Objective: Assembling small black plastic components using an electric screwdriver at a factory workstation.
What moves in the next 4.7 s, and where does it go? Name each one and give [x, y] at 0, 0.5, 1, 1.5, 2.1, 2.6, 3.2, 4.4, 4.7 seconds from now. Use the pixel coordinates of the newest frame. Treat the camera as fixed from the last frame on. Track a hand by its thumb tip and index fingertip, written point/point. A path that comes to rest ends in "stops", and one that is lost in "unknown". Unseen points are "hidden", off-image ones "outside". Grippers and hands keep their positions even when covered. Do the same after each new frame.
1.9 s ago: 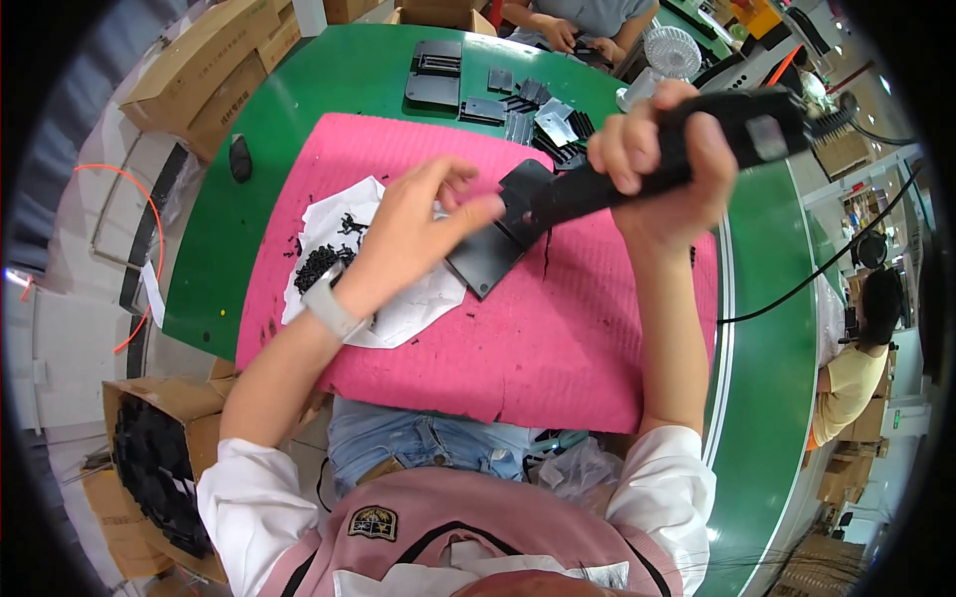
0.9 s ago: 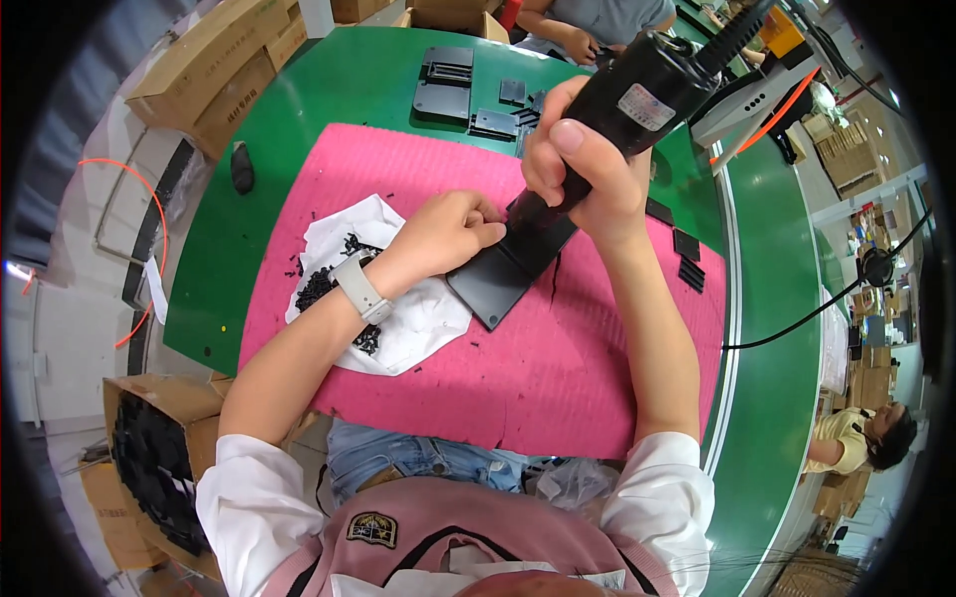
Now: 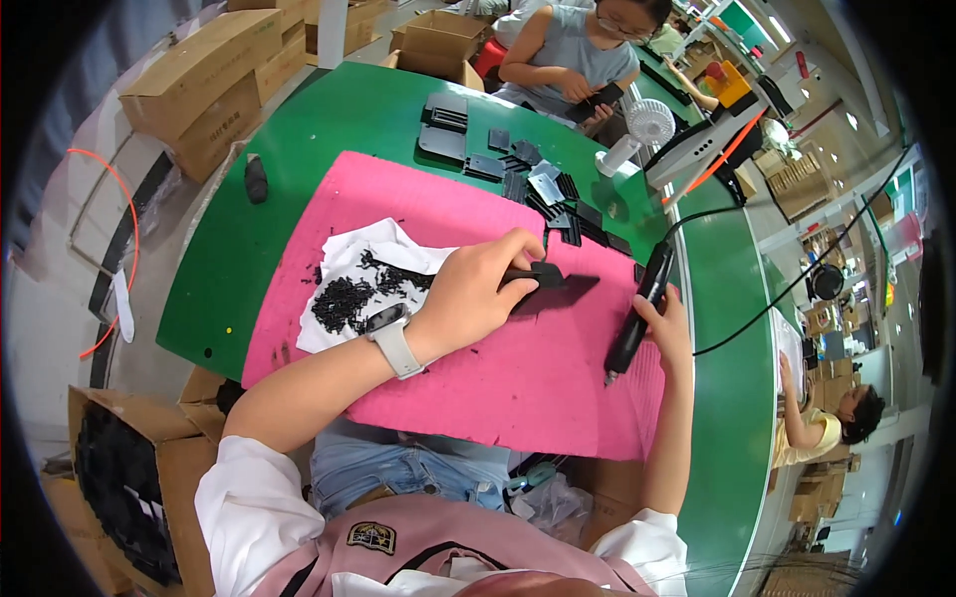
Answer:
black hinged plastic stand: [545, 290] [558, 289] [336, 311] hidden hidden hidden hidden hidden hidden
black hinged plastic stand: [442, 130] [442, 130] [442, 130] [442, 130] [432, 111] [415, 207] [439, 234] [502, 329] [503, 331]
small black cover plate: hidden hidden hidden hidden hidden hidden [540, 177] [507, 323] [511, 329]
left hand: [532, 282]/[537, 254] [535, 289]/[527, 225] [314, 263]/[313, 265] [136, 512]/[128, 507] [121, 411]/[119, 404] [405, 178]/[422, 176] [414, 198]/[438, 188] [398, 286]/[398, 270] [401, 260]/[400, 254]
right hand: [638, 296]/[649, 288] [533, 323]/[543, 267] [613, 257]/[530, 263] [458, 268]/[455, 269] [437, 126]/[447, 115] [422, 279]/[413, 236] [539, 182]/[550, 178] [520, 347]/[526, 324] [617, 309]/[623, 298]

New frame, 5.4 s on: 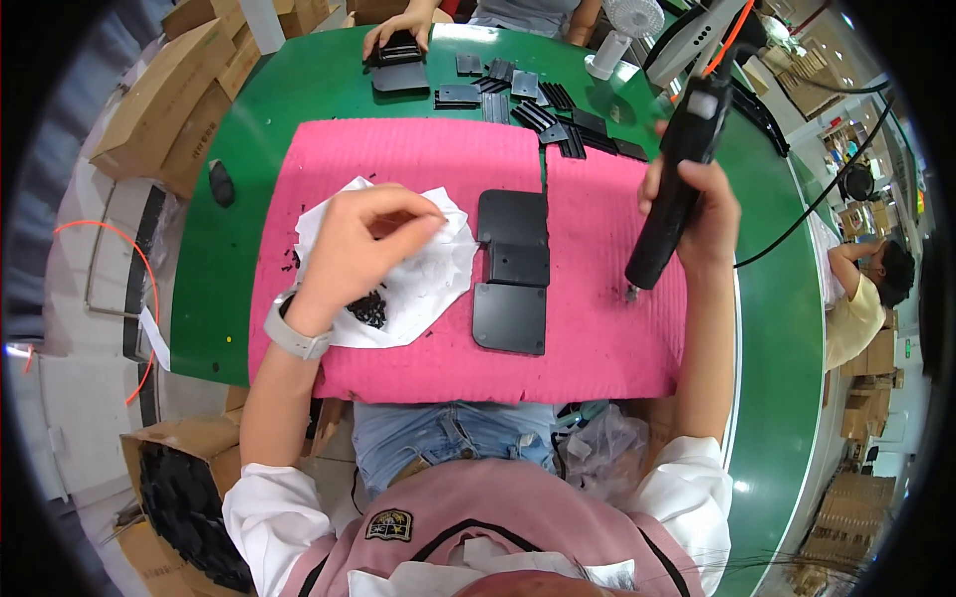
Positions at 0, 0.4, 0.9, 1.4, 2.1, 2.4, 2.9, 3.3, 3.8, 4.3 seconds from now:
black electric screwdriver: [675, 187] [727, 194] [684, 194] [652, 165] [607, 152] [611, 159] [667, 180] [662, 182] [661, 184] [692, 198]
left hand: [433, 221]/[436, 221] [509, 255]/[517, 245] [501, 267]/[505, 255] [482, 263]/[476, 261] [492, 277]/[477, 278] [493, 275]/[478, 276] [494, 252]/[485, 249] [495, 268]/[493, 252] [493, 274]/[478, 258] [513, 297]/[505, 230]
right hand: [689, 162]/[660, 133] [855, 222]/[760, 66] [786, 176]/[705, 102] [688, 147]/[621, 105] [536, 198]/[529, 158] [562, 195]/[541, 149] [759, 167]/[673, 105] [765, 170]/[682, 109] [752, 158]/[676, 108] [727, 187]/[668, 148]

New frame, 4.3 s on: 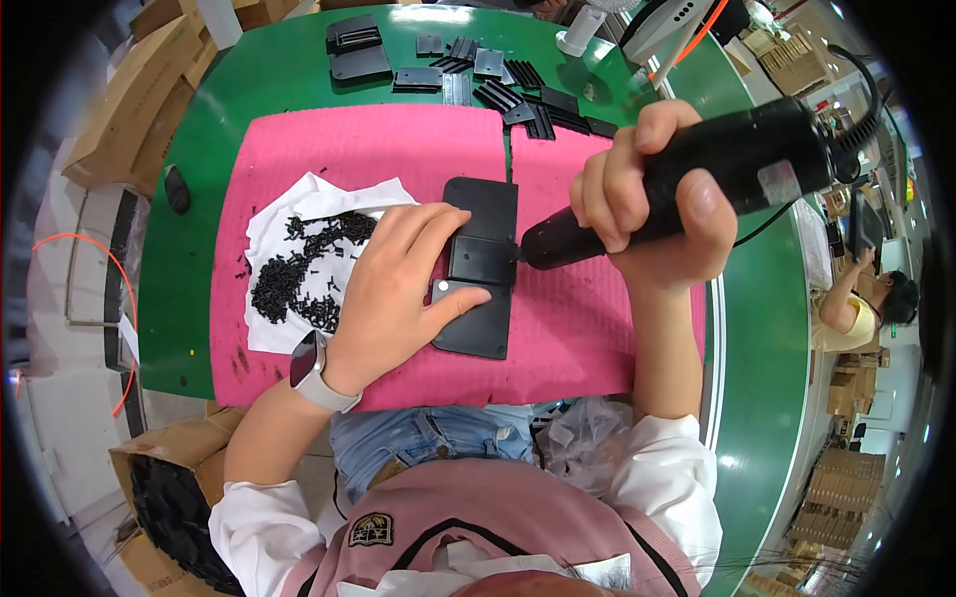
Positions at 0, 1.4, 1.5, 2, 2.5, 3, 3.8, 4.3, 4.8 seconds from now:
black electric screwdriver: [672, 187] [698, 203] [706, 212] [689, 196] [681, 184] [670, 196] [676, 202] stops
black hinged plastic stand: [476, 269] [466, 271] [484, 275] [116, 451] hidden hidden hidden hidden hidden
black hinged plastic stand: [357, 52] [357, 52] [357, 52] [357, 52] [357, 52] [357, 52] [477, 148] [420, 221] [427, 213]
left hand: [474, 294]/[463, 223] [475, 289]/[485, 244] [492, 292]/[503, 256] [126, 469]/[123, 465] [152, 503]/[147, 498] [207, 137]/[211, 135] [458, 173]/[443, 117] [411, 200]/[421, 179] [405, 195]/[421, 185]
right hand: [715, 176]/[643, 128] [722, 191]/[677, 155] [724, 188]/[692, 159] [692, 135]/[687, 159] [698, 146]/[686, 135] [648, 169]/[670, 157] [531, 177]/[536, 127] [496, 188]/[487, 171] [567, 135]/[571, 116]

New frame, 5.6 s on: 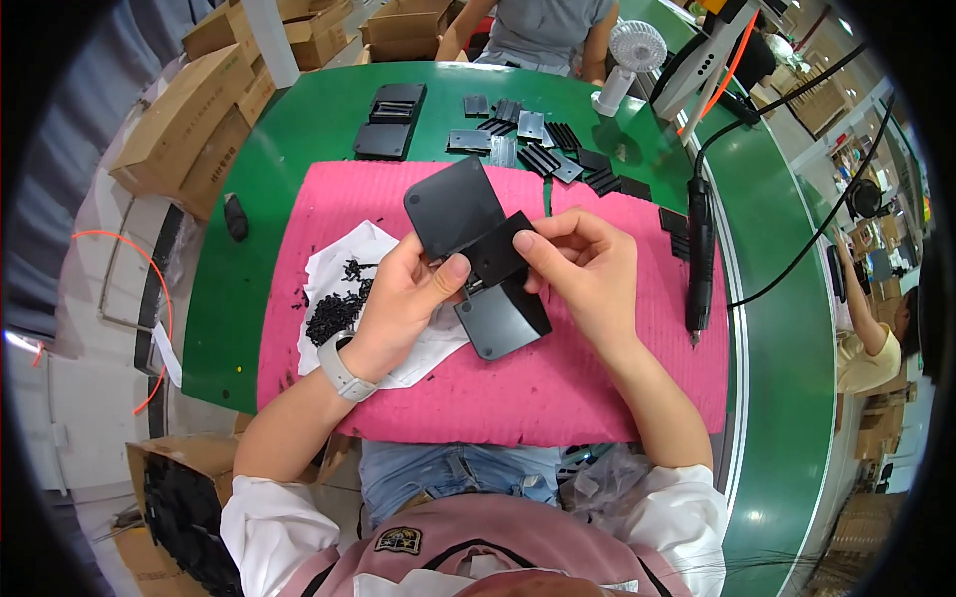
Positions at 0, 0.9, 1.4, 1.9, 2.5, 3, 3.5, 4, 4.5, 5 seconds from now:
black electric screwdriver: [698, 261] [698, 261] [699, 262] [667, 214] [686, 292] [671, 292] [656, 291] [624, 235] [583, 198] [589, 206]
black hinged plastic stand: [476, 261] [510, 315] stops
small black cover plate: [500, 249] [510, 312] stops
left hand: [465, 255]/[468, 234] [368, 293]/[360, 277] [358, 270]/[354, 269] [445, 283]/[451, 290] [506, 341]/[511, 334] [501, 346]/[501, 338] [502, 352]/[495, 339] [471, 331]/[491, 318] [471, 324]/[485, 310] [480, 331]/[494, 318]
right hand: [525, 239]/[531, 238] [530, 309]/[573, 326] [691, 215]/[718, 231] [658, 196]/[659, 174] [790, 284]/[743, 221] unknown

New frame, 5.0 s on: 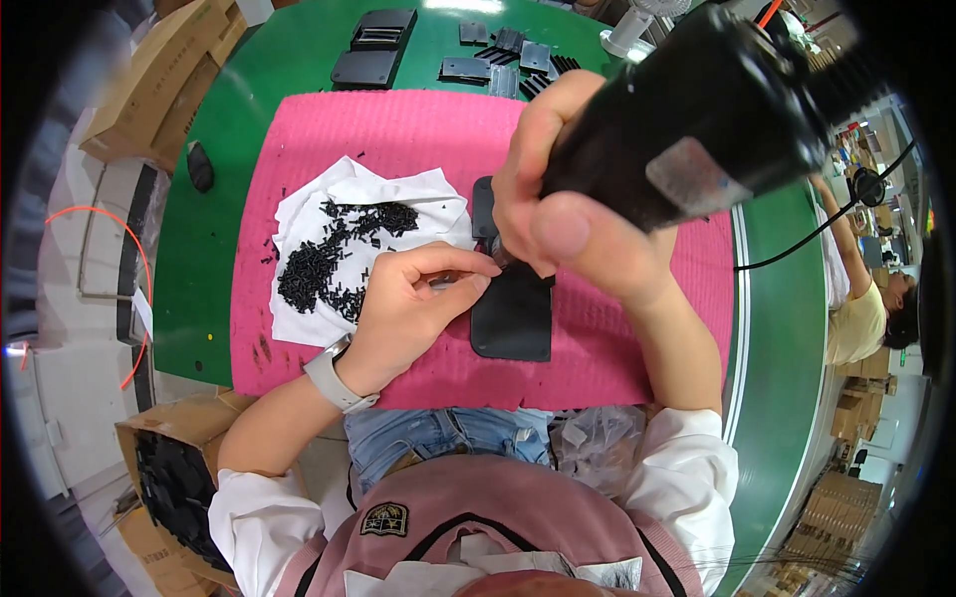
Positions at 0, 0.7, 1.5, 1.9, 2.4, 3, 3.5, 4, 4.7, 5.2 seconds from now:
black electric screwdriver: [657, 149] [713, 193] [696, 215] [730, 209] [722, 226] [717, 201] [695, 214] [714, 245] stops
black hinged plastic stand: [511, 273] [517, 274] [517, 274] [518, 272] [517, 274] [518, 271] [516, 255] [479, 209] [140, 346] hidden
left hand: [478, 283]/[494, 269] [469, 267]/[481, 254] [496, 322]/[483, 274] [508, 320]/[509, 252] [501, 316]/[511, 261] [499, 312]/[513, 260] [555, 303]/[545, 228] [489, 197]/[504, 159] [117, 325]/[126, 313] [147, 486]/[152, 481]
right hand: [617, 174]/[554, 99] [847, 221]/[776, 102] [774, 193]/[710, 122] [758, 219]/[702, 150] [759, 248]/[706, 170] [666, 220]/[646, 168] [677, 207]/[692, 156] [532, 292]/[508, 243] [599, 272]/[598, 249] [449, 90]/[464, 55]

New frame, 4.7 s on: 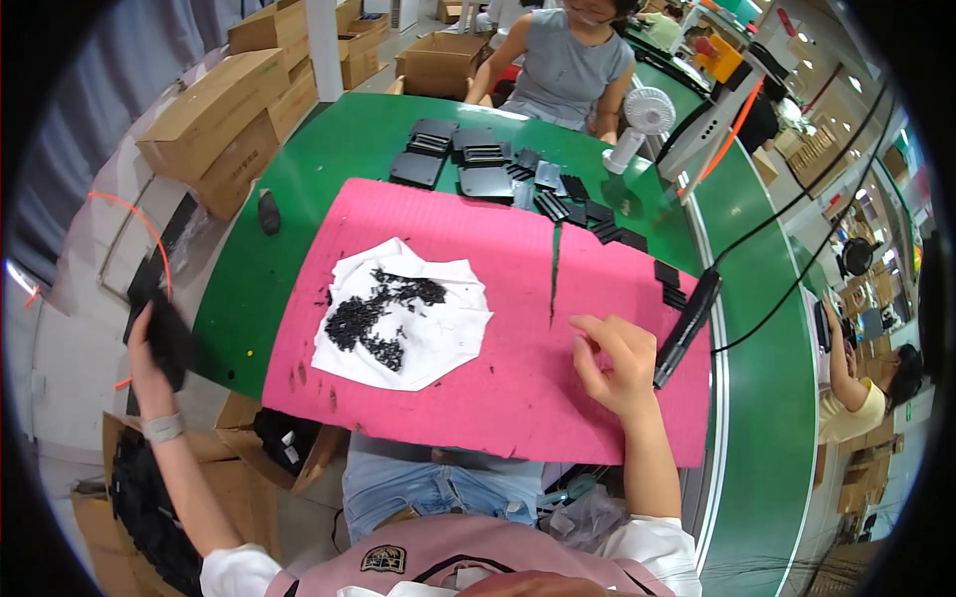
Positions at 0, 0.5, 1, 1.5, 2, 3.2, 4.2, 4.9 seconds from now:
black electric screwdriver: [687, 328] [687, 328] [687, 328] [687, 328] [687, 328] [687, 328] [687, 328] [672, 288]
black hinged plastic stand: [482, 164] [482, 164] [467, 149] [474, 251] [460, 248] [462, 252] [526, 353] [526, 352]
small black cover plate: hidden hidden hidden [562, 203] [535, 190] [463, 245] [524, 348] [536, 346]
left hand: [155, 313]/[165, 307] [119, 479]/[125, 478] [243, 264]/[248, 237] [461, 229]/[470, 219] [442, 232]/[451, 223] [464, 250]/[462, 222] [327, 303]/[317, 302] [517, 319]/[515, 328]
right hand: [584, 342]/[583, 323] [481, 196]/[494, 169] [457, 194]/[496, 155] [550, 206]/[566, 192] [548, 198]/[548, 185] [497, 241]/[515, 231] [553, 338]/[574, 338] [666, 275]/[659, 252]

